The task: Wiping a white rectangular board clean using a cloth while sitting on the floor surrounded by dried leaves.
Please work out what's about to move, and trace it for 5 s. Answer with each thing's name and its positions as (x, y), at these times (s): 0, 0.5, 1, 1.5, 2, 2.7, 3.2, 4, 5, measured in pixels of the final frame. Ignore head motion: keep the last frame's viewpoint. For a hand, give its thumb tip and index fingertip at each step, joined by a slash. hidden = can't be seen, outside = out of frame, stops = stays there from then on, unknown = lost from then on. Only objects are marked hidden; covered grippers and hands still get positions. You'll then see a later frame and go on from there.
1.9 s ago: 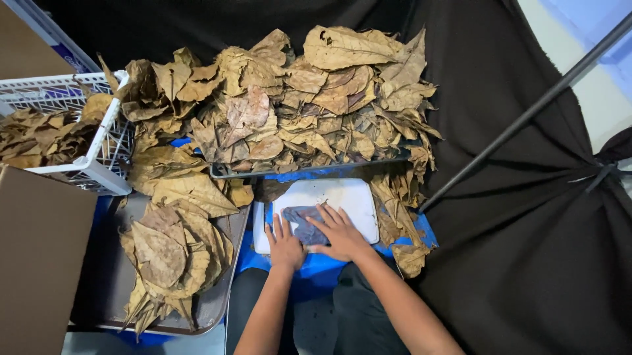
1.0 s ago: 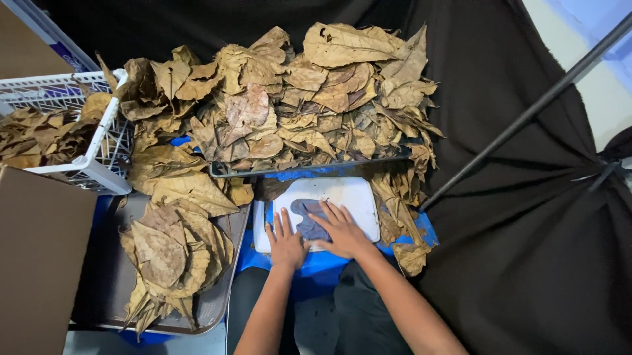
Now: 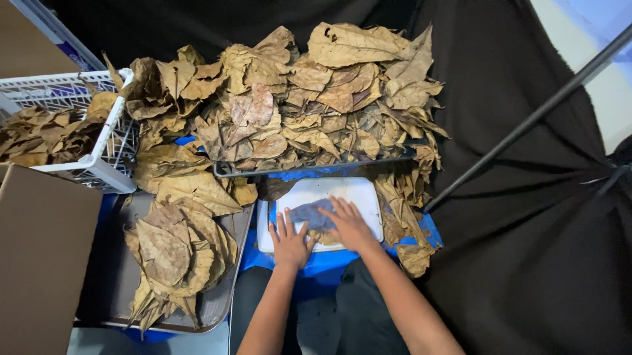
blue-gray cloth: (314, 214) (321, 213) (325, 205) (308, 228) (327, 202) (326, 203) (329, 207) stops
yellowish-tan dried leaf: (324, 235) (324, 235) (324, 235) (324, 235) (324, 235) (324, 235) (301, 224) (280, 246) (118, 283)
left hand: (315, 237)/(306, 224) (316, 237)/(308, 220) (317, 236)/(311, 215) (314, 241)/(304, 221) (316, 237)/(309, 216) (314, 238)/(307, 217) (304, 241)/(299, 220) (295, 260)/(285, 232) (156, 276)/(140, 263)
right hand: (331, 231)/(321, 209) (334, 236)/(332, 210) (340, 225)/(332, 201) (335, 243)/(314, 217) (343, 221)/(337, 199) (344, 221)/(339, 202) (313, 242)/(309, 224) (307, 253)/(295, 233) (161, 282)/(160, 252)

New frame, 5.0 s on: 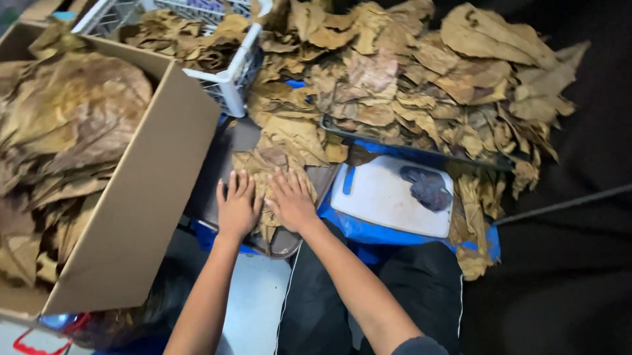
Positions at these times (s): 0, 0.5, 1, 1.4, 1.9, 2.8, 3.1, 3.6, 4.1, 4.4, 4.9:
blue-gray cloth: (428, 187) (428, 187) (428, 187) (428, 187) (428, 187) (456, 177) (460, 181) (418, 192) (440, 182) (415, 194) (431, 185)
yellowish-tan dried leaf: (264, 189) (297, 162) stops
small brown dried leaf: hidden hidden hidden hidden (502, 106) (469, 173) (468, 179) (478, 181) (489, 183) stops
left hand: (263, 195)/(252, 179) (296, 168)/(282, 141) (436, 130)/(437, 101) (461, 114)/(450, 87) (434, 141)/(450, 104) (397, 209)/(403, 199) (397, 210)/(402, 200) (395, 205)/(402, 203) (396, 202)/(404, 193) (390, 199)/(378, 186) (398, 198)/(386, 174)
right hand: (267, 201)/(271, 176) (375, 176)/(381, 145) (492, 108)/(492, 86) (504, 76)/(506, 57) (474, 142)/(469, 120) (437, 204)/(463, 172) (455, 204)/(465, 184) (420, 218)/(413, 188) (422, 201)/(434, 188) (401, 221)/(405, 188) (421, 210)/(428, 186)

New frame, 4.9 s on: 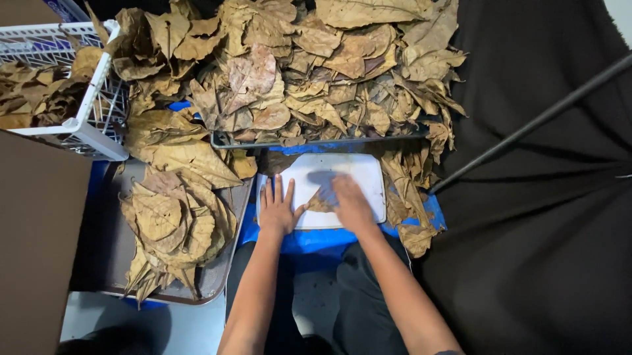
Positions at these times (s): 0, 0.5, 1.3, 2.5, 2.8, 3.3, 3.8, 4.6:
blue-gray cloth: (327, 185) (305, 206) (310, 199) (342, 177) (303, 215) (332, 181) (310, 201) (311, 200)
left hand: (307, 205)/(291, 182) (303, 205)/(290, 179) (305, 205)/(291, 180) (308, 203)/(293, 180) (304, 201)/(293, 179) (309, 202)/(293, 179) (305, 204)/(293, 178) (305, 201)/(275, 178)
right hand: (336, 208)/(334, 181) (323, 228)/(307, 198) (331, 220)/(316, 191) (346, 195)/(351, 177) (321, 241)/(304, 204) (340, 199)/(347, 177) (329, 222)/(316, 191) (323, 219)/(320, 187)

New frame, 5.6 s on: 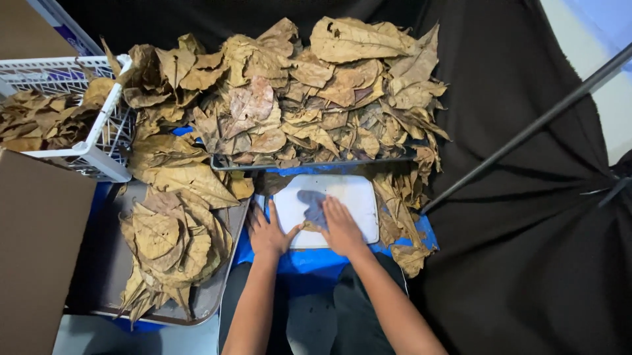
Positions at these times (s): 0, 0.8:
blue-gray cloth: (314, 207) (324, 197)

